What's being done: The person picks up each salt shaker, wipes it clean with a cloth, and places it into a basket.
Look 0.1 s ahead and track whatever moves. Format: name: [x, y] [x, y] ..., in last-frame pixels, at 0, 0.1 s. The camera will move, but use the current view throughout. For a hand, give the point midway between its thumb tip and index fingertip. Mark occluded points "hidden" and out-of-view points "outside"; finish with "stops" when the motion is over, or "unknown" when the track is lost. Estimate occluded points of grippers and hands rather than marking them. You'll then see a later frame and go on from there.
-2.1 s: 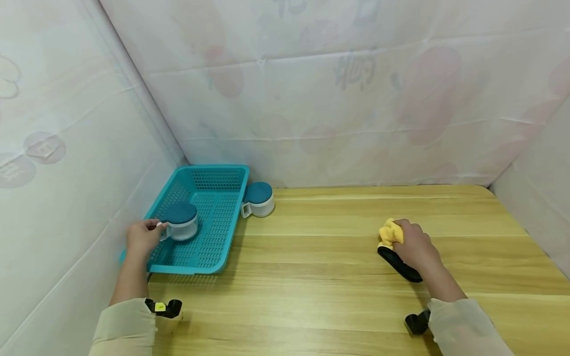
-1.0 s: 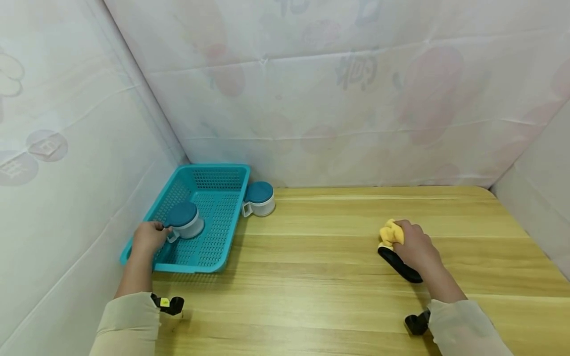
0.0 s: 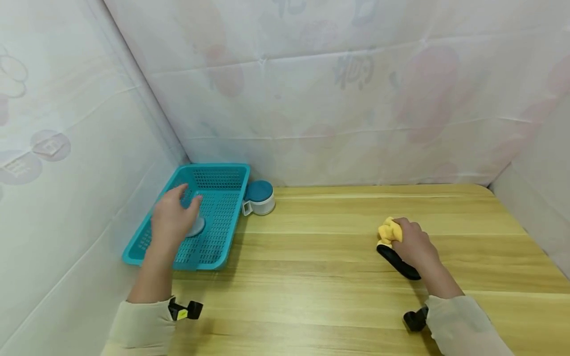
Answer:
left hand: [200, 191] [215, 193]

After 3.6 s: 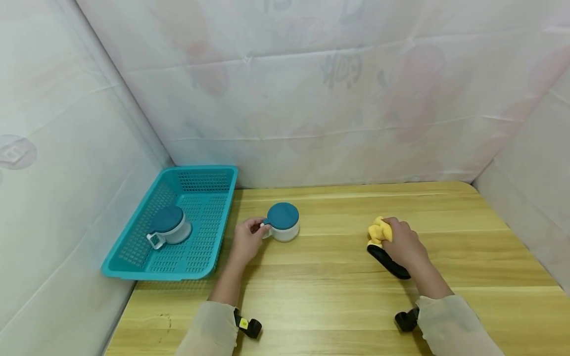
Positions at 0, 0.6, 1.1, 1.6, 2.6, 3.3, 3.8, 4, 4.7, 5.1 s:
white salt shaker with teal lid: [283, 222] [291, 231] [293, 232] [294, 233] [290, 221] [289, 221] [289, 221] [289, 222] stops
yellow and black cloth: [381, 242] [382, 243] [381, 243] [348, 243] [296, 238] [304, 235] [306, 237] [309, 235] [319, 229] [313, 235]
left hand: [277, 223] [284, 235] [287, 236] [288, 237] [289, 230] [290, 230] [288, 229] stops
right hand: [393, 231] [394, 233] [392, 232] [357, 230] [306, 233] [316, 227] [318, 227] [322, 224] [332, 216] [322, 220]

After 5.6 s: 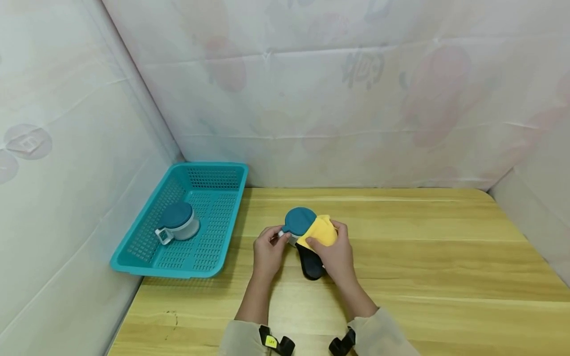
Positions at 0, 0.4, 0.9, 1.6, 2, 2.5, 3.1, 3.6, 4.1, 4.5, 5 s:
yellow and black cloth: [316, 242] [317, 243] [325, 239] [330, 238] [328, 241] [325, 250] [308, 257] [299, 261] [300, 258] [316, 254] [327, 251]
right hand: [327, 230] [329, 231] [336, 226] [340, 225] [335, 229] [334, 237] [318, 248] [301, 255] [304, 252] [320, 247] [332, 238]

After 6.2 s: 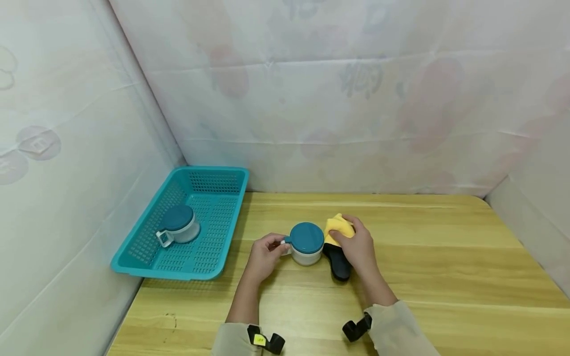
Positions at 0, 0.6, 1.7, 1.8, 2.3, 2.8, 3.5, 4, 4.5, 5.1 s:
white salt shaker with teal lid: [306, 243] [306, 244] [308, 251] [308, 250] [308, 252] [310, 254] [311, 256] [312, 257] stops
yellow and black cloth: [337, 241] [331, 247] [334, 240] [333, 240] [331, 245] [328, 228] [322, 234] [318, 229] [315, 233] [311, 232]
right hand: [346, 224] [335, 236] [338, 225] [337, 227] [331, 234] [331, 219] [323, 231] [322, 223] [319, 233] [316, 228]

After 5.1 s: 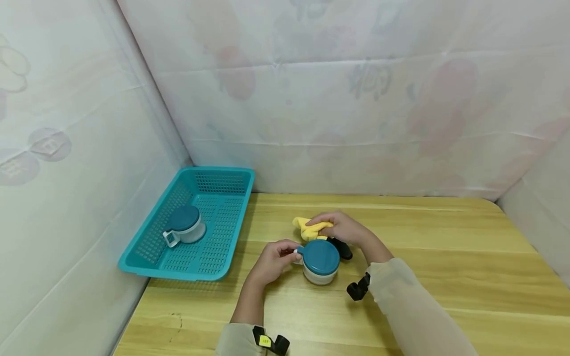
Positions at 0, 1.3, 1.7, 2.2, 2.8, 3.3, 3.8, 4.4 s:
white salt shaker with teal lid: [321, 262] [315, 248] [314, 248] [311, 243] stops
yellow and black cloth: [317, 233] [337, 240] [339, 250] [333, 258] [316, 277] [332, 260] [336, 247] [335, 246]
left hand: [311, 254] [305, 245] stops
right hand: [322, 230] [341, 229] [348, 238] [345, 246] [330, 262] [345, 243] [345, 233] [345, 232]

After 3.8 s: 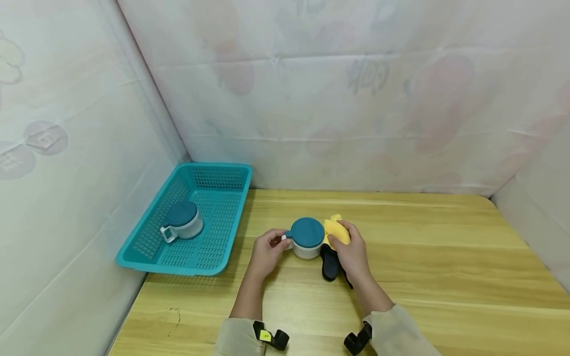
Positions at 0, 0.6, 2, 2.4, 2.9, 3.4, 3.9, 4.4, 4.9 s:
yellow and black cloth: [333, 243] [332, 243] [304, 272] [298, 272] [306, 273] [321, 264] [331, 251] [342, 237] [330, 209]
right hand: [342, 229] [342, 229] [311, 256] [302, 256] [309, 257] [329, 246] [342, 234] [355, 222] [339, 208]

